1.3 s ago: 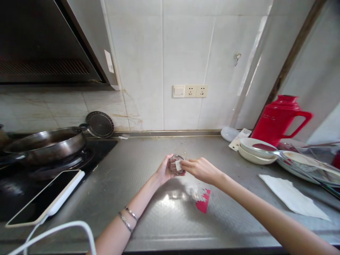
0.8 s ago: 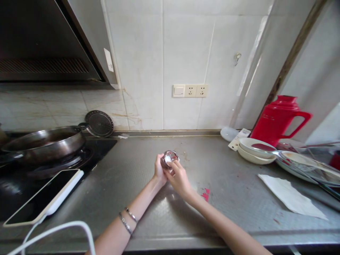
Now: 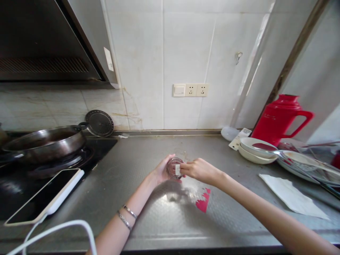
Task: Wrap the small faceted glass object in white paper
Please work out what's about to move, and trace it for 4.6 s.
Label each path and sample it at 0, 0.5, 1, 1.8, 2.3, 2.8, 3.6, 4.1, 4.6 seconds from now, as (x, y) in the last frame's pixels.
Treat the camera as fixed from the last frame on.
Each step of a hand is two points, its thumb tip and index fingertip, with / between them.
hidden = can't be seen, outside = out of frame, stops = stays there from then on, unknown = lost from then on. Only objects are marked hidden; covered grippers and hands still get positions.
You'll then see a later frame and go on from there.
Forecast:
small faceted glass cup: (174, 168) (171, 160) (171, 159) (171, 165) (173, 168) (170, 164) (164, 159) stops
small white paper piece: (177, 169) (169, 164) (170, 159) (169, 155) (168, 159) (171, 156) (170, 157) (165, 161) (166, 161)
left hand: (175, 156)/(184, 164) (165, 151)/(173, 156) (166, 152)/(169, 157) (168, 156)/(175, 161) (171, 156)/(179, 162) unknown
right hand: (185, 172)/(185, 175) (177, 185)/(167, 170) (167, 160)/(166, 161) (177, 158)/(170, 155) (176, 163)/(167, 160) (178, 160)/(170, 157) (178, 164)/(169, 159) (173, 170)/(163, 163) (172, 168)/(167, 157)

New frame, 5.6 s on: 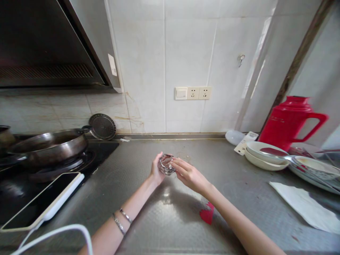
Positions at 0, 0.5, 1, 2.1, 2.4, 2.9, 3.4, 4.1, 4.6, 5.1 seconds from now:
small faceted glass cup: (167, 164) (165, 163) (170, 162) (165, 163) (166, 164) (169, 165) (173, 173) (164, 163) stops
small white paper piece: (171, 164) (166, 165) hidden (167, 165) (166, 166) (163, 165) (168, 163) (167, 165) (187, 158) hidden
left hand: (163, 153)/(170, 156) (159, 156)/(164, 156) (165, 155)/(169, 153) (160, 155)/(166, 156) (160, 156)/(166, 158) (163, 159)/(169, 161) (169, 159)/(176, 161) (159, 157)/(166, 157) (159, 153)/(167, 157) (161, 153)/(167, 155)
right hand: (178, 171)/(168, 163) (171, 177)/(165, 165) (177, 171)/(171, 164) (176, 172)/(165, 165) (175, 174)/(166, 165) (172, 176)/(163, 166) (179, 170)/(167, 165) (177, 172)/(166, 167) (191, 156)/(185, 154) (175, 164)/(173, 173)

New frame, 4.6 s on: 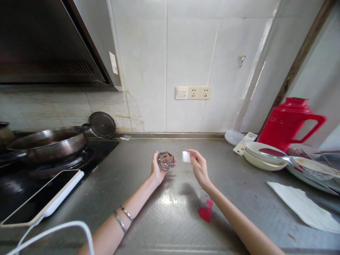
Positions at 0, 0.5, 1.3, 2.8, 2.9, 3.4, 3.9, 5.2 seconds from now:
small faceted glass cup: (166, 161) (166, 160) (176, 159) (174, 161) (173, 161) (170, 163) (172, 165) (173, 166)
small white paper piece: (186, 157) hidden hidden (187, 154) (186, 153) (173, 162) (175, 159) (177, 159)
left hand: (159, 152)/(167, 155) (161, 152)/(167, 154) (175, 154)/(175, 155) (179, 173)/(176, 152) (179, 173)/(175, 152) (176, 174)/(171, 154) (176, 176)/(173, 156) (180, 179)/(176, 158)
right hand: (191, 155)/(185, 153) (175, 163)/(173, 171) (177, 162)/(180, 163) (189, 157)/(186, 156) (189, 156)/(185, 155) (179, 169)/(172, 157) (181, 167)/(173, 157) (183, 164)/(174, 160)

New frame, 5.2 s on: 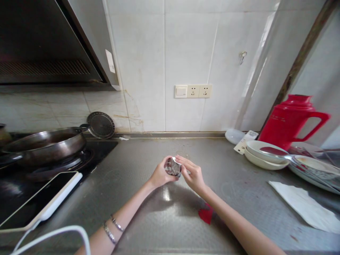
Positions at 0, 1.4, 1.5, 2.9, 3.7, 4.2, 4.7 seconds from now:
left hand: (179, 180)/(175, 159) (180, 176)/(175, 160) (180, 175)/(175, 160) (179, 174)/(177, 159) (179, 170)/(176, 160) (181, 176)/(179, 162) (179, 170)/(177, 160)

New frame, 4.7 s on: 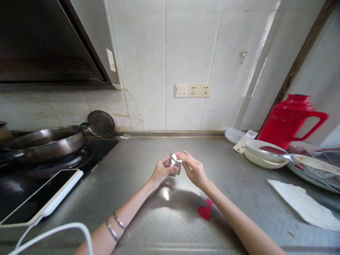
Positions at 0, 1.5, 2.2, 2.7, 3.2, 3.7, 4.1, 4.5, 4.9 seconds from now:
left hand: (179, 168)/(177, 158) (181, 181)/(167, 147) (180, 173)/(172, 155) (180, 172)/(173, 156) (182, 175)/(175, 159) (180, 178)/(176, 158) (181, 179)/(178, 159) (183, 179)/(176, 159) (183, 176)/(176, 159)
right hand: (183, 163)/(175, 160) (173, 170)/(174, 153) (175, 171)/(173, 155) (176, 170)/(172, 155) (181, 158)/(176, 152) (181, 166)/(171, 161) (182, 167)/(171, 164) (184, 161)/(176, 157) (184, 163)/(175, 159)

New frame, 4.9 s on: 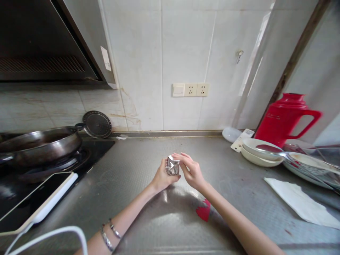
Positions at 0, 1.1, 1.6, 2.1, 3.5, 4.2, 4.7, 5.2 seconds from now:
small faceted glass cup: (173, 166) (171, 165) (171, 165) (170, 165) (168, 143) (166, 151) (170, 153) (170, 153)
small white paper piece: (173, 158) (174, 158) (175, 158) (171, 159) (173, 136) (167, 147) (174, 144) (173, 146)
left hand: (180, 177)/(174, 160) (180, 173)/(174, 161) (181, 173)/(173, 161) (178, 172)/(172, 163) (177, 150)/(171, 142) (174, 152)/(169, 150) (179, 163)/(171, 148) (178, 162)/(173, 151)
right hand: (181, 163)/(172, 159) (182, 163)/(174, 161) (182, 164)/(174, 160) (179, 165)/(169, 162) (179, 141)/(173, 136) (169, 163)/(167, 145) (174, 152)/(171, 144) (178, 150)/(172, 147)

